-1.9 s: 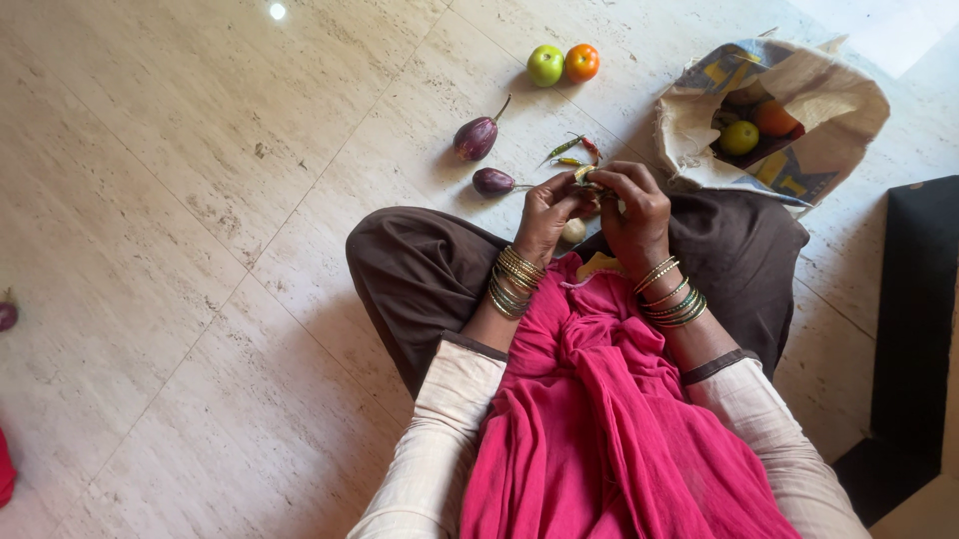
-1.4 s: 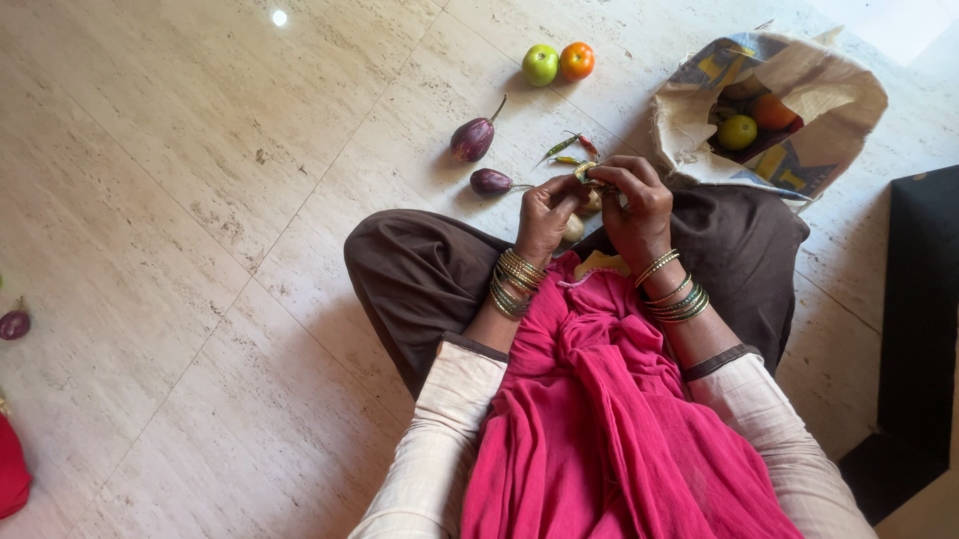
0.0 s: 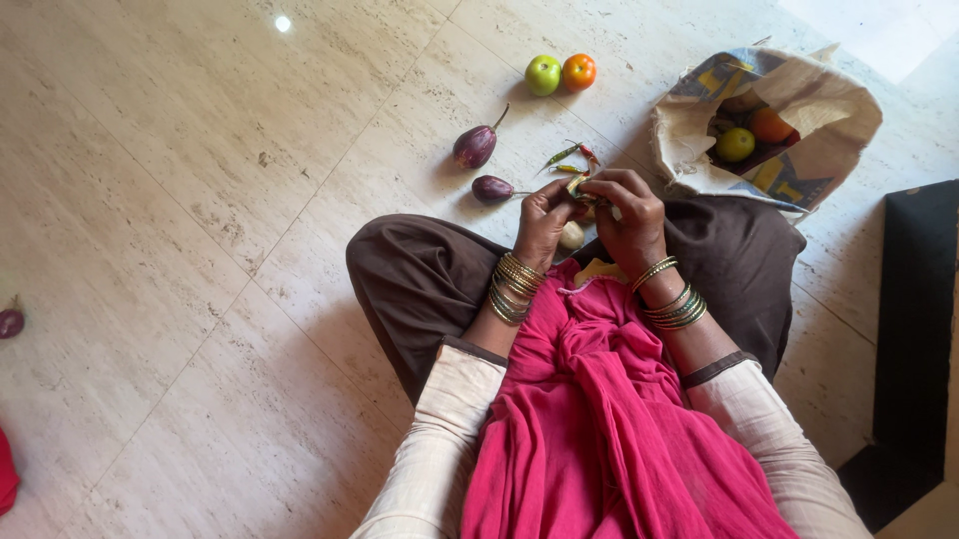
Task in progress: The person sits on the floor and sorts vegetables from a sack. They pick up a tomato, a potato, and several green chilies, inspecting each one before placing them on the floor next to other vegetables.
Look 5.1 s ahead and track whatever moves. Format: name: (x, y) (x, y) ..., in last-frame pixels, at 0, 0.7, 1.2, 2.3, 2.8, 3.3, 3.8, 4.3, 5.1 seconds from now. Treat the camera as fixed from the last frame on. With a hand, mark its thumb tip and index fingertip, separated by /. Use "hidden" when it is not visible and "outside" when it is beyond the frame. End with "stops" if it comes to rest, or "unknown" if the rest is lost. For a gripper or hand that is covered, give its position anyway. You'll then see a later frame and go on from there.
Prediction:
bunch of green chilies: (581, 192) (581, 193) (580, 193) (581, 190) (583, 190) (584, 188) (593, 183) stops

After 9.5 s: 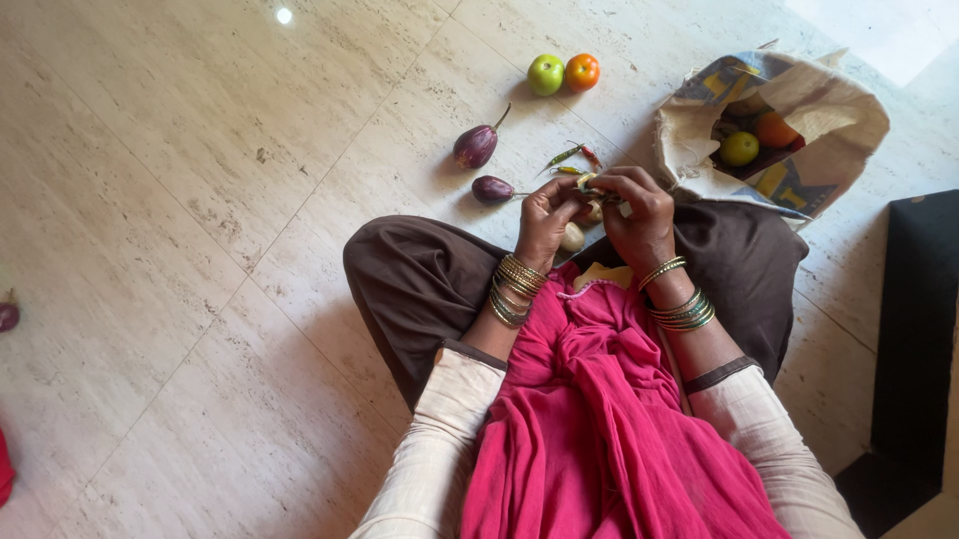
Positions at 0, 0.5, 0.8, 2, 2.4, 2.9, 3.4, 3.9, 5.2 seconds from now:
bunch of green chilies: (590, 187) (590, 196) (600, 184) (595, 187) (595, 187) (599, 183) (597, 191) (673, 155) (684, 156)
small red chili: hidden hidden hidden hidden hidden (588, 185) (582, 187) (592, 156) (579, 166)
left hand: (583, 197)/(588, 178) (582, 203)/(586, 187) (587, 205)/(592, 189) (585, 206)/(592, 188) (582, 202)/(589, 187) (586, 202)/(589, 183) (580, 198)/(580, 180) (581, 162)/(583, 157) (570, 169)/(572, 167)
right hand: (607, 199)/(593, 178) (602, 204)/(590, 185) (612, 197)/(598, 177) (605, 199)/(594, 178) (608, 198)/(596, 177) (611, 195)/(598, 174) (612, 199)/(602, 179) (666, 160)/(668, 148) (676, 160)/(678, 148)

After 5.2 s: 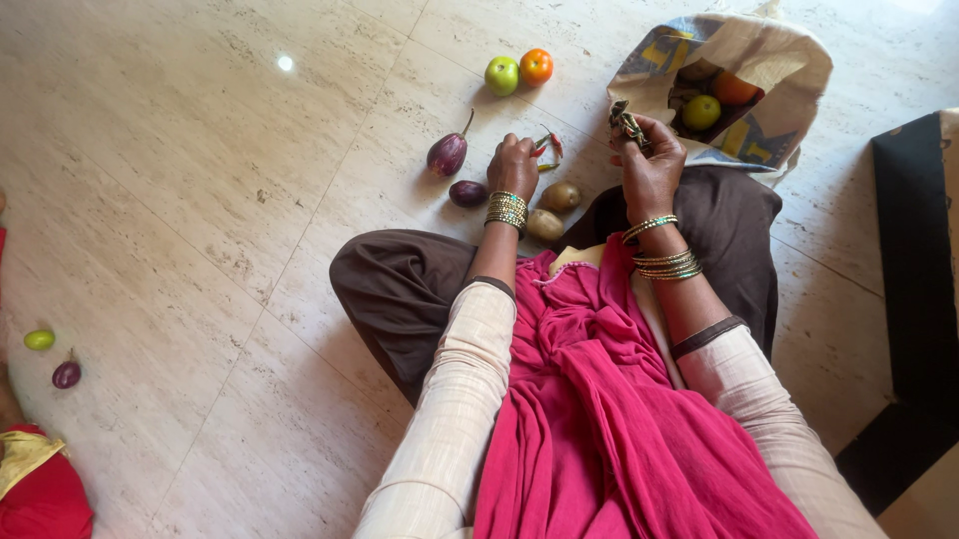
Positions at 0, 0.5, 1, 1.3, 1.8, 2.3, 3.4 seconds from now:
bunch of green chilies: (628, 124) (626, 125) (628, 121) (636, 118) (638, 119) (727, 86) (755, 75)
left hand: (531, 156)/(532, 153) (537, 150)/(540, 142) (534, 166)/(530, 158) (536, 168)/(537, 163) (521, 160)/(526, 154) (523, 164)/(516, 161) (695, 133)/(681, 88)
right hand: (620, 131)/(620, 118) (618, 131)/(619, 119) (621, 126)/(623, 115) (627, 122)/(631, 111) (628, 121)/(632, 113) (714, 92)/(728, 81) (752, 77)/(756, 61)

